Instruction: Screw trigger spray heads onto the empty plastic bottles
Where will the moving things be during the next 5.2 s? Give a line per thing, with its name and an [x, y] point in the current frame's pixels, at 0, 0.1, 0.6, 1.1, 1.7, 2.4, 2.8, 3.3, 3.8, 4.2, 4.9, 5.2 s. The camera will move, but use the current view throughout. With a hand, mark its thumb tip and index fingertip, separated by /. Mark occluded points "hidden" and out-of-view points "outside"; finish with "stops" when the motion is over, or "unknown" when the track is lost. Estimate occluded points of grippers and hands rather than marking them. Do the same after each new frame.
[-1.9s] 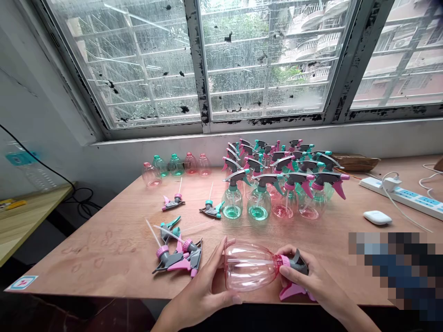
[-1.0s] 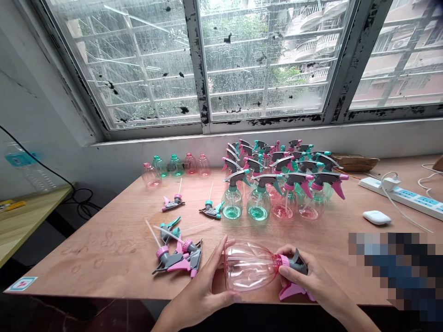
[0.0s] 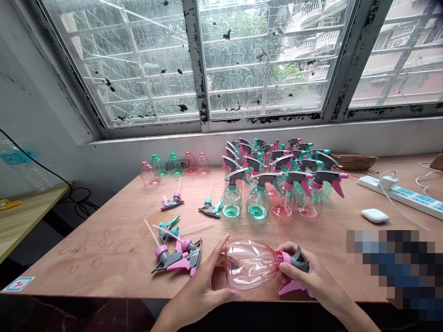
left hand: [238, 299]/[227, 236] [239, 300]/[227, 236] [236, 291]/[227, 236] [236, 298]/[227, 238] [235, 296]/[227, 238] [238, 299]/[227, 237] [237, 299]/[226, 237] [236, 296]/[226, 237] [236, 290]/[227, 240] [234, 289]/[227, 240] [238, 307]/[230, 239] [235, 298]/[229, 239]
right hand: [279, 262]/[277, 257] [280, 262]/[277, 255] [281, 263]/[278, 261] [281, 262]/[278, 262] [280, 262]/[277, 262] [280, 261]/[279, 261] [279, 264]/[278, 263] [280, 266]/[278, 262] [280, 267]/[277, 262] [279, 271]/[277, 264] [280, 271]/[279, 270] [280, 272]/[280, 271]

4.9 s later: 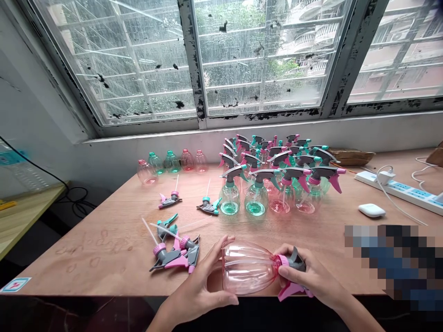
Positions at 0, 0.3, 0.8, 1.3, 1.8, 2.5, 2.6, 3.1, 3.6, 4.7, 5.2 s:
left hand: [236, 303]/[227, 236] [233, 295]/[226, 236] [232, 288]/[225, 235] [234, 290]/[226, 235] [235, 305]/[224, 235] [236, 304]/[227, 237] [235, 305]/[226, 237] [234, 303]/[225, 238] [237, 306]/[230, 240] [222, 277]/[229, 238] [235, 282]/[240, 254]
right hand: [277, 267]/[276, 266] [277, 268]/[277, 267] [278, 265]/[278, 267] [277, 268]/[276, 265] [278, 275]/[276, 262] [279, 268]/[281, 267] [278, 269]/[280, 266] [275, 274]/[275, 259] [278, 279]/[275, 262] unknown

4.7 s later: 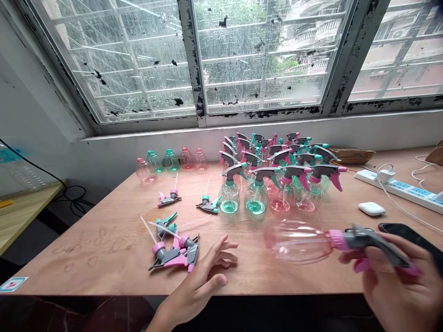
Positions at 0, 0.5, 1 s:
left hand: [222, 276]/[229, 237] [235, 281]/[240, 253] [236, 286]/[240, 252]

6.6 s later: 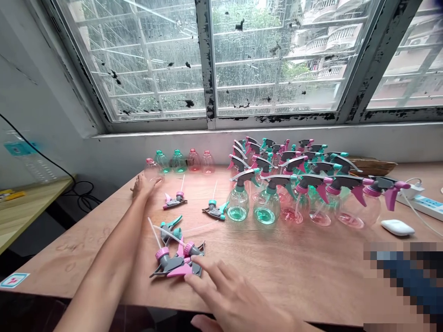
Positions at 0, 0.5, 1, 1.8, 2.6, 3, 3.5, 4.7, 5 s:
clear pink plastic bottle: [152, 172] [144, 176] [207, 271] [231, 263] [248, 264] [250, 263] [250, 268] [254, 274] [257, 274]
pink and grey trigger spray head: [195, 259] [223, 280] [270, 301] hidden [306, 257] [306, 260] [309, 273] [316, 274] [320, 272]
left hand: [162, 176]/[159, 172] [148, 185]/[141, 179] [197, 289]/[190, 247] [215, 255]/[214, 234] [244, 292]/[226, 233] [248, 294]/[231, 233] [246, 299]/[225, 233] [250, 318]/[228, 236] [247, 309]/[230, 237]
right hand: [190, 325]/[183, 277] [213, 309]/[204, 268] [260, 313]/[245, 263] unknown

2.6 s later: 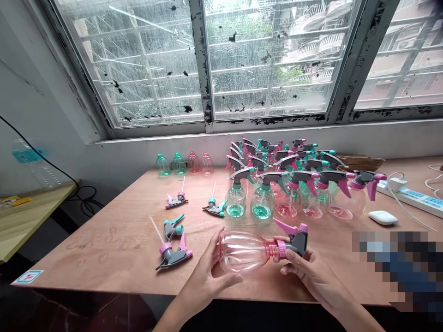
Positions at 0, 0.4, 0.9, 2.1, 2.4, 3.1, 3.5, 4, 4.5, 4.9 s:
clear pink plastic bottle: [244, 252] [247, 252] [246, 255] [250, 260] stops
pink and grey trigger spray head: [296, 243] [296, 246] [298, 257] [304, 257] stops
left hand: [241, 275]/[224, 226] [245, 278]/[229, 227] [242, 280]/[223, 227] [246, 296]/[226, 229] [244, 291]/[228, 229] [246, 297]/[228, 230] [243, 290]/[226, 229] [245, 291]/[228, 229] [240, 286]/[230, 233] [245, 295]/[231, 232]
right hand: [284, 249]/[277, 240] [278, 253]/[274, 238] [278, 262]/[276, 255] [281, 262]/[280, 262] [285, 257]/[285, 260] [285, 260]/[282, 259] [285, 259]/[283, 259] [285, 260]/[282, 258] [287, 257]/[284, 253] [286, 259]/[283, 254]

